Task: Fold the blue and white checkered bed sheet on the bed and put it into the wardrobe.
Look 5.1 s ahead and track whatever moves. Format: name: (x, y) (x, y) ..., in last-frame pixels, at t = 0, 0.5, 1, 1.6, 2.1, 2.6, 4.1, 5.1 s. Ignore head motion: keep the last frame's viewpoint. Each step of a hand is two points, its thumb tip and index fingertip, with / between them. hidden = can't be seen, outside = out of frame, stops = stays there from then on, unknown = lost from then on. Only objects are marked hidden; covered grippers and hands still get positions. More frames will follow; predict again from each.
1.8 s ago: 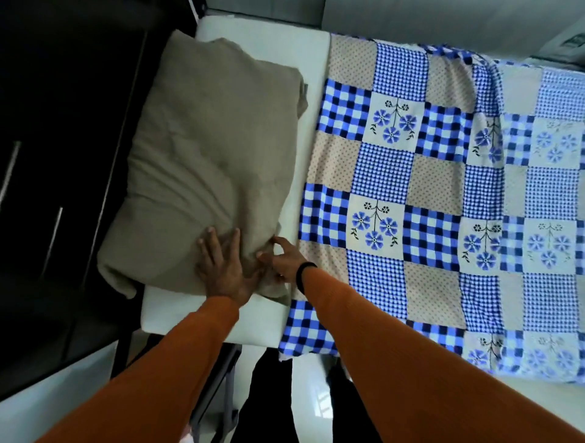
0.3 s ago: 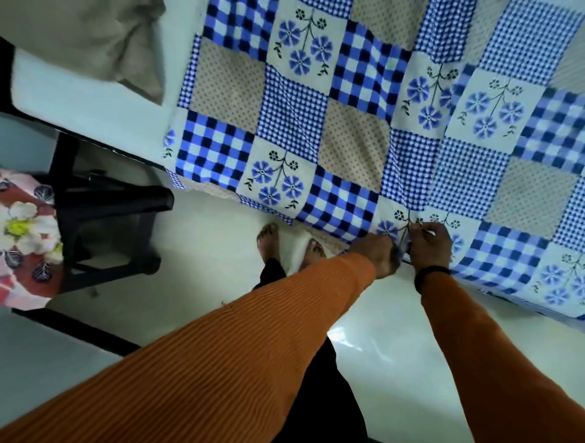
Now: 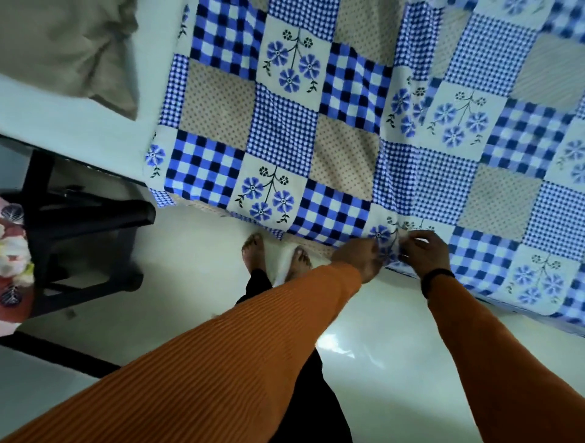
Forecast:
blue and white checkered bed sheet: (420, 119) (443, 50) (452, 61) (455, 16) (454, 20) (483, 42) (478, 96) (425, 170)
left hand: (383, 257)/(376, 254) (225, 167)/(211, 152) (350, 47)/(349, 35) outside outside outside (365, 219)/(349, 229) unknown
right hand: (402, 243)/(406, 240) (381, 183)/(405, 189) (416, 61)/(424, 74) outside outside outside (463, 274)/(448, 283) (430, 284)/(428, 277)

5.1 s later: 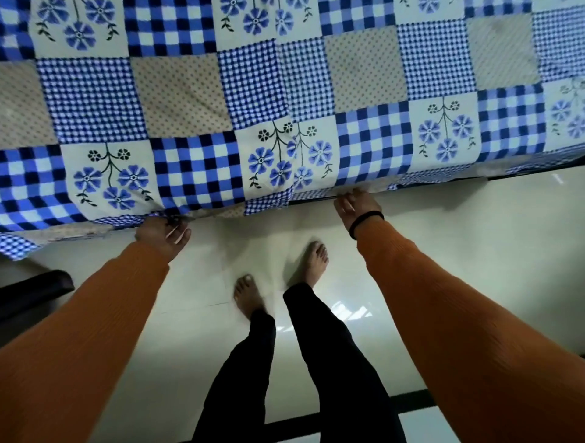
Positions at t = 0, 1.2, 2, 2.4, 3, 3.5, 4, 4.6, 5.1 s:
blue and white checkered bed sheet: (292, 82) (258, 85) (251, 61) (295, 63) (362, 31) (403, 17) (406, 18) (444, 8) outside
right hand: (355, 194)/(349, 188) (303, 184)/(272, 192) (335, 180)/(322, 180) (426, 172)/(392, 179) (505, 171)/(463, 166) (575, 178)/(536, 177) outside outside outside

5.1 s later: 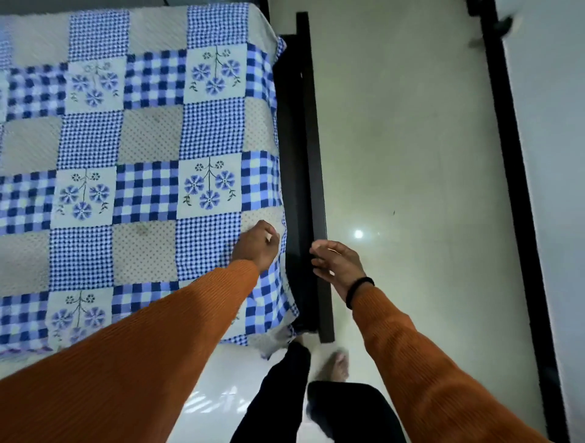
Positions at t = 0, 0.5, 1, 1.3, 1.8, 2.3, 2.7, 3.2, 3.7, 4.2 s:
blue and white checkered bed sheet: (110, 174) (110, 174) (110, 174) (110, 174) (134, 155) (111, 155) (70, 151) (56, 159) (18, 130) outside
left hand: (277, 233)/(275, 236) (292, 157)/(291, 154) (274, 42)/(271, 46) (265, 19)/(266, 30) outside outside outside outside/(85, 3) outside outside
right hand: (313, 249)/(314, 246) (350, 126)/(348, 129) outside outside/(275, 7) outside outside outside (114, 24)/(110, 17) outside outside

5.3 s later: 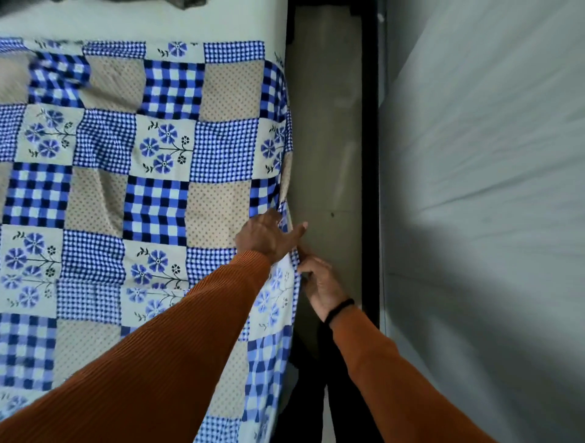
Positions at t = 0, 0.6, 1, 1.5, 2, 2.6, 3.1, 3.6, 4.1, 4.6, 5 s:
blue and white checkered bed sheet: (128, 247) (155, 177) (166, 157) (171, 154) (97, 229) (68, 338) outside outside outside outside outside
left hand: (305, 223)/(278, 219) (291, 207)/(280, 208) (302, 206)/(296, 205) (298, 213)/(293, 209) (246, 186)/(245, 182) outside outside outside outside outside outside
right hand: (293, 270)/(290, 265) (294, 129)/(282, 142) (299, 92)/(311, 100) (332, 87)/(341, 75) (292, 122)/(291, 116) (173, 376)/(174, 355) outside outside outside outside outside

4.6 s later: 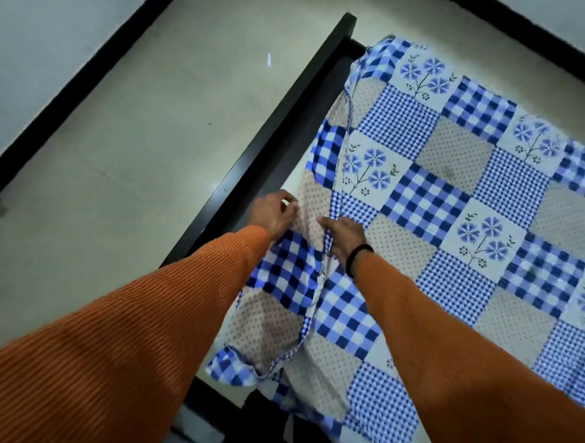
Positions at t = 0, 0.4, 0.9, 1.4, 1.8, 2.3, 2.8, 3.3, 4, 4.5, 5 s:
blue and white checkered bed sheet: (457, 247) (431, 197) (413, 198) (439, 210) (471, 234) (474, 235) (513, 276) (522, 285) (525, 349) (525, 361) (566, 378)
left hand: (295, 202)/(295, 204) (313, 135)/(313, 135) (355, 104)/(348, 111) (391, 119)/(387, 124) (421, 166)/(430, 150) (422, 178)/(429, 155) (458, 224)/(464, 196) (380, 263)/(375, 247) (353, 371)/(334, 336) (292, 370)/(292, 356) outside
right hand: (314, 219)/(326, 222) (331, 121)/(333, 126) (343, 66)/(340, 61) (400, 58)/(405, 44) (449, 106)/(460, 83) (468, 41)/(475, 39) (509, 118)/(531, 139) (457, 227)/(467, 224) (382, 344)/(392, 346) (404, 353)/(416, 346) (453, 410)/(451, 388)

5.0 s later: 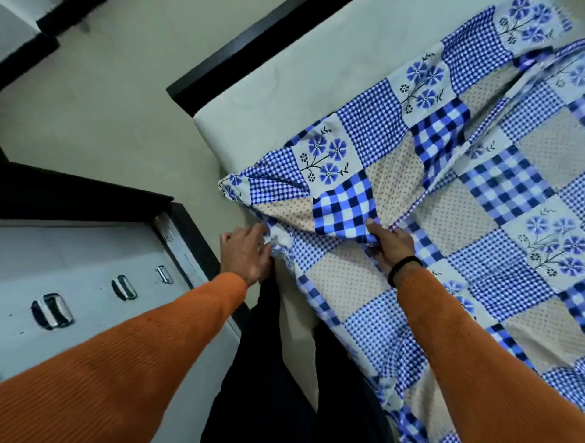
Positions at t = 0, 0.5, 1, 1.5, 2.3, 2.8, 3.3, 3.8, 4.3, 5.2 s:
blue and white checkered bed sheet: (466, 228) (476, 236) (482, 262) (513, 265) (531, 199) (572, 192) (558, 252) (524, 282) (518, 284) (512, 292)
left hand: (270, 241)/(265, 233) (275, 204)/(274, 189) (288, 282)/(300, 263) (354, 265)/(351, 251) (525, 122)/(498, 108) outside outside (536, 252)/(522, 233) (415, 263)/(405, 261) (365, 312)/(362, 298)
right hand: (363, 224)/(373, 228) (351, 219)/(352, 226) (388, 280)/(402, 293) (397, 283)/(403, 281) (553, 57)/(545, 80) unknown

